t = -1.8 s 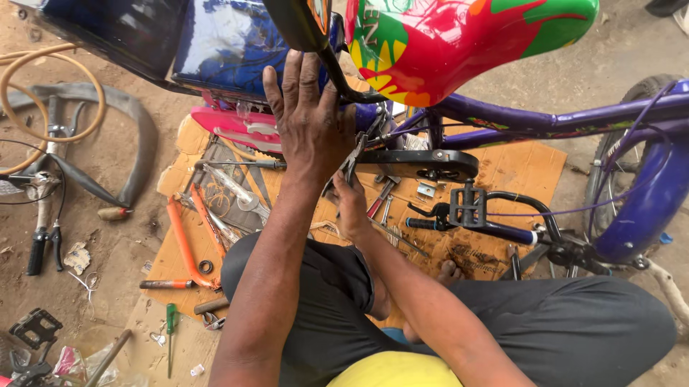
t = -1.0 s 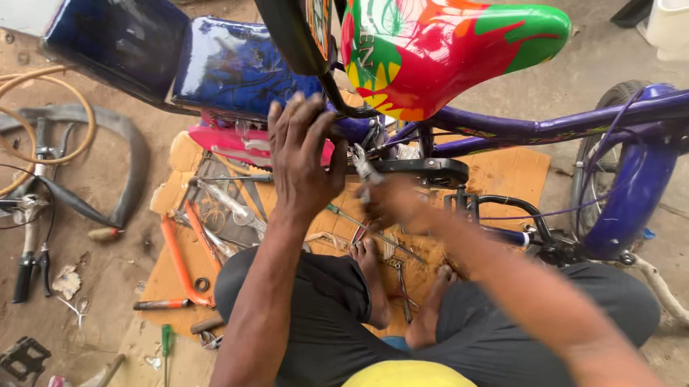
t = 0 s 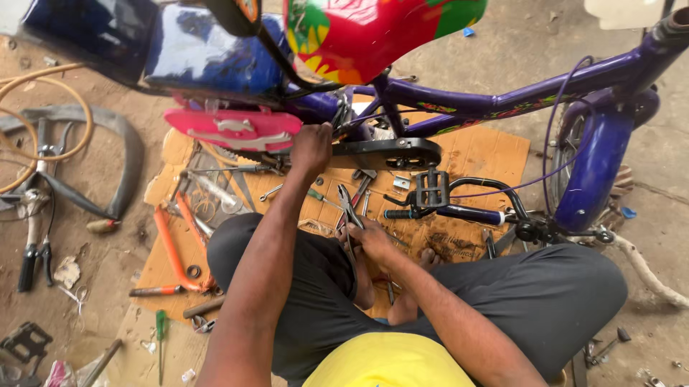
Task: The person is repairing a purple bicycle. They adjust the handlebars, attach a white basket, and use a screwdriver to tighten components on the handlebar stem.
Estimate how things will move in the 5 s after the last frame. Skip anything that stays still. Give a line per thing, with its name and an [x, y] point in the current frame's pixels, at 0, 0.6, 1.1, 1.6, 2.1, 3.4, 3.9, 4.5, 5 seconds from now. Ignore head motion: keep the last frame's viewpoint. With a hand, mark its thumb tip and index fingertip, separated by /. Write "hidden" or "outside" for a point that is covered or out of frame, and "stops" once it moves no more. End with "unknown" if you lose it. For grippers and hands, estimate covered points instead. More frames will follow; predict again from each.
black handlebar with purple pad: [476, 206] [476, 206] [476, 206] [476, 206] [476, 206] [548, 241] [547, 230] [591, 219] [596, 206]
metal pliers: [349, 212] [360, 211] [371, 218] [372, 231] hidden hidden hidden hidden hidden
black and blue handlebar grip: [398, 214] [398, 214] [398, 214] [398, 214] [398, 214] outside outside [680, 135] [661, 80]
left hand: [329, 128]/[325, 139] [325, 128]/[321, 137] [320, 131]/[316, 136] [336, 131]/[323, 139] [465, 165]/[449, 164] [592, 221]/[607, 169] [581, 205]/[596, 183] [553, 203]/[534, 198] [475, 138]/[486, 121]
right hand: [351, 229]/[345, 237] [358, 223]/[356, 228] [368, 227]/[366, 232] [371, 233]/[379, 222] [487, 225]/[479, 228] [549, 210]/[547, 202] [548, 207]/[551, 198] [547, 213]/[557, 204] [582, 200]/[576, 182]

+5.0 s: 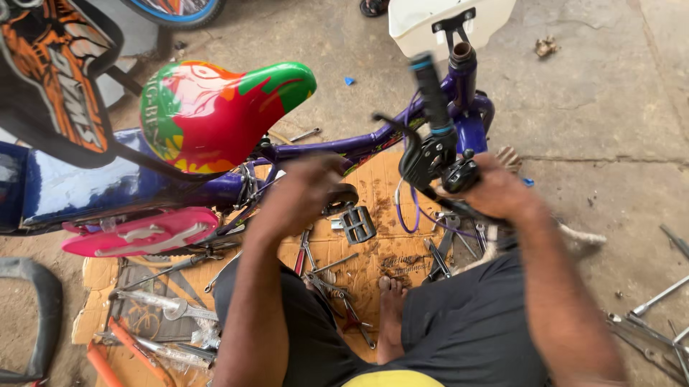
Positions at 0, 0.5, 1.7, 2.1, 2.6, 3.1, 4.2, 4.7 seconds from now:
black handlebar with purple pad: [458, 188] [443, 93] [344, 93] [344, 104] [362, 102] [349, 94] [347, 121] [345, 204]
black and blue handlebar grip: [431, 95] hidden [355, 227] [363, 233] [346, 242] [352, 234] hidden [347, 253]
purple brake cable: [401, 210] [401, 210] [439, 124] [393, 107] [393, 107] [417, 131] [363, 145] [363, 145]
left hand: [336, 173]/[342, 157] [397, 184]/[379, 188] [377, 183]/[369, 171] [363, 193]/[376, 180] [358, 203]/[367, 181] [371, 194]/[373, 189] [378, 226]/[357, 186] [358, 272]/[342, 243]
right hand: [447, 187]/[438, 175] [403, 148]/[388, 143] [407, 179]/[408, 171] [387, 229]/[391, 225] [377, 235]/[382, 235] [414, 203]/[405, 198] [498, 153]/[502, 147] [345, 179]/[338, 170]

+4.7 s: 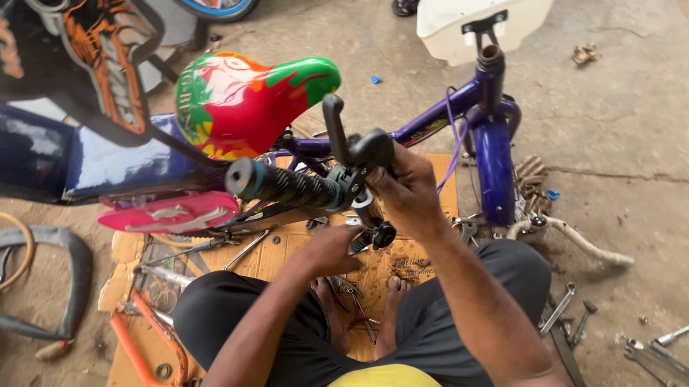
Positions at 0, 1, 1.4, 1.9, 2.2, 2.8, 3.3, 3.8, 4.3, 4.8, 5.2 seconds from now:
black handlebar with purple pad: [361, 193] [290, 238] [285, 235] [280, 214] [291, 215] [286, 216] [301, 203] [341, 222] [377, 241] [344, 262] [346, 243]
black and blue handlebar grip: [358, 243] hidden hidden hidden hidden hidden hidden hidden hidden [369, 336] [425, 317]
purple brake cable: [452, 129] [403, 154] [414, 169] [428, 169] [432, 160] [471, 144] [468, 189] stops
purple brake cable: [458, 151] [458, 151] [458, 151] [458, 151] [458, 151] [494, 104] [377, 125] stops
left hand: [368, 263]/[354, 232] [228, 193]/[207, 181] [245, 200]/[246, 190] [303, 203]/[246, 175] [299, 189]/[276, 174] [297, 197]/[272, 180] [294, 175]/[289, 171] [211, 188]/[227, 176] [253, 201]/[263, 183] [221, 217]/[233, 204] [159, 201]/[178, 213]
right hand: [364, 166]/[357, 156] [299, 238]/[298, 225] [318, 247]/[317, 236] [322, 234]/[324, 229] [327, 224]/[330, 219] [352, 191]/[361, 194] [351, 227]/[346, 196] [379, 204]/[371, 200] [392, 236]/[390, 232] [366, 261]/[361, 276] [437, 266]/[428, 243]

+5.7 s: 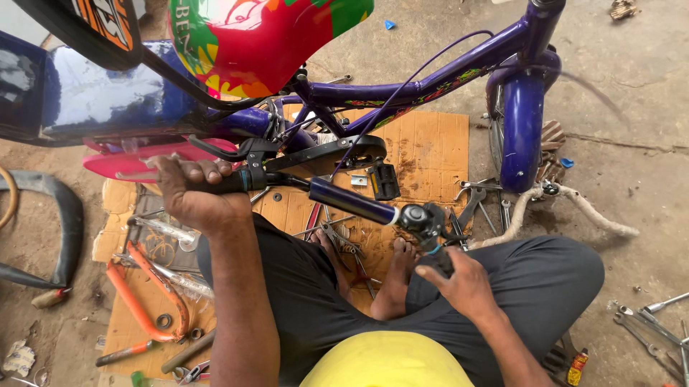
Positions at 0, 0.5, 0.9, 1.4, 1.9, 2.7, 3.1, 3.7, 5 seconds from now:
black handlebar with purple pad: [350, 200] [357, 207] [357, 207] [333, 214] [297, 199] [48, 223] [49, 217] [17, 186] [167, 132]
black and blue handlebar grip: [439, 263] [455, 240] [456, 228] [438, 236] [410, 249] [235, 282] [271, 253] [326, 193] [326, 193]
left hand: [156, 163]/[179, 166] [221, 155]/[225, 125] [234, 117]/[234, 124] [161, 128]/[168, 137] [264, 181]/[206, 160] [88, 210]/[122, 178] [68, 217]/[99, 190] [115, 197]/[67, 147] [281, 195]/[248, 174]
right hand: [421, 272]/[438, 263] [441, 262]/[445, 257] [449, 230]/[450, 225] [429, 240]/[432, 225] [394, 263]/[396, 248] [232, 296]/[222, 291] [288, 277]/[280, 257] [316, 188]/[316, 174] [269, 157]/[255, 150]

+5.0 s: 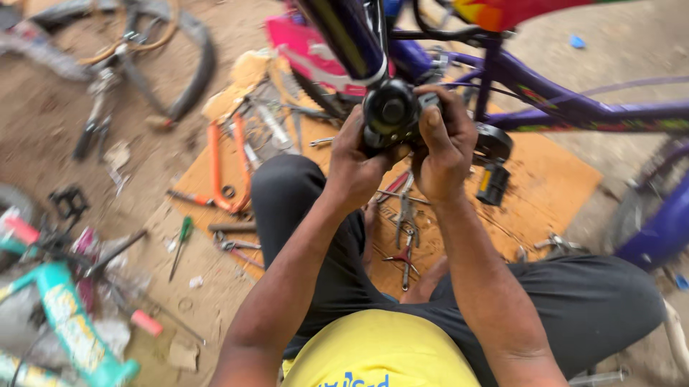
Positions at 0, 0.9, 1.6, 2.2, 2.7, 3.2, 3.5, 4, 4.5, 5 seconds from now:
black handlebar with purple pad: [350, 38] [160, 0] [168, 16] [177, 18] [197, 21] [228, 14] [229, 18] [233, 16] [223, 19] [258, 46]
long green-handled screwdriver: [401, 196] [379, 187] [409, 238] [401, 207] [403, 208] [409, 188] [404, 183] [419, 164] [430, 173] [485, 100]
left hand: [409, 151]/[392, 115] [303, 94]/[273, 76] [305, 90]/[269, 77] [310, 92]/[276, 77] [314, 93]/[281, 82] [319, 98]/[292, 88] [322, 99]/[292, 88] [322, 104]/[293, 94] [318, 103]/[289, 97] [372, 147]/[349, 124]
right hand: [432, 107]/[416, 95] [343, 186]/[352, 185] [468, 295]/[467, 264] [486, 271]/[463, 262] [490, 271]/[464, 266] [488, 264]/[489, 223] [493, 267]/[497, 229] [531, 248]/[513, 211] [523, 232]/[534, 195] [432, 241]/[437, 217]

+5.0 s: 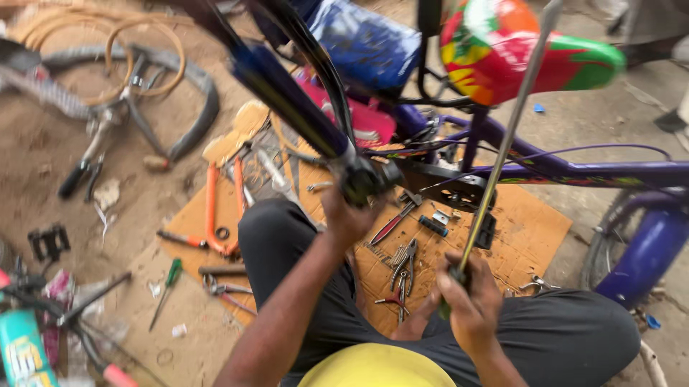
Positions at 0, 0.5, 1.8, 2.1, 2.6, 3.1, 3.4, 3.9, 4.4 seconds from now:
black handlebar with purple pad: [296, 97] [605, 241] outside outside outside outside outside outside outside
long green-handled screwdriver: [501, 161] outside outside outside outside outside [685, 323] outside outside
left hand: [391, 193]/[372, 171] [551, 317]/[589, 279] outside outside outside outside outside outside outside
right hand: [444, 287]/[449, 264] [605, 314]/[613, 306] [658, 322]/[665, 316] [646, 333]/[653, 317] [641, 356]/[670, 336] [639, 365]/[663, 355] [619, 353]/[648, 338] outside/[675, 379] [598, 367]/[589, 350]

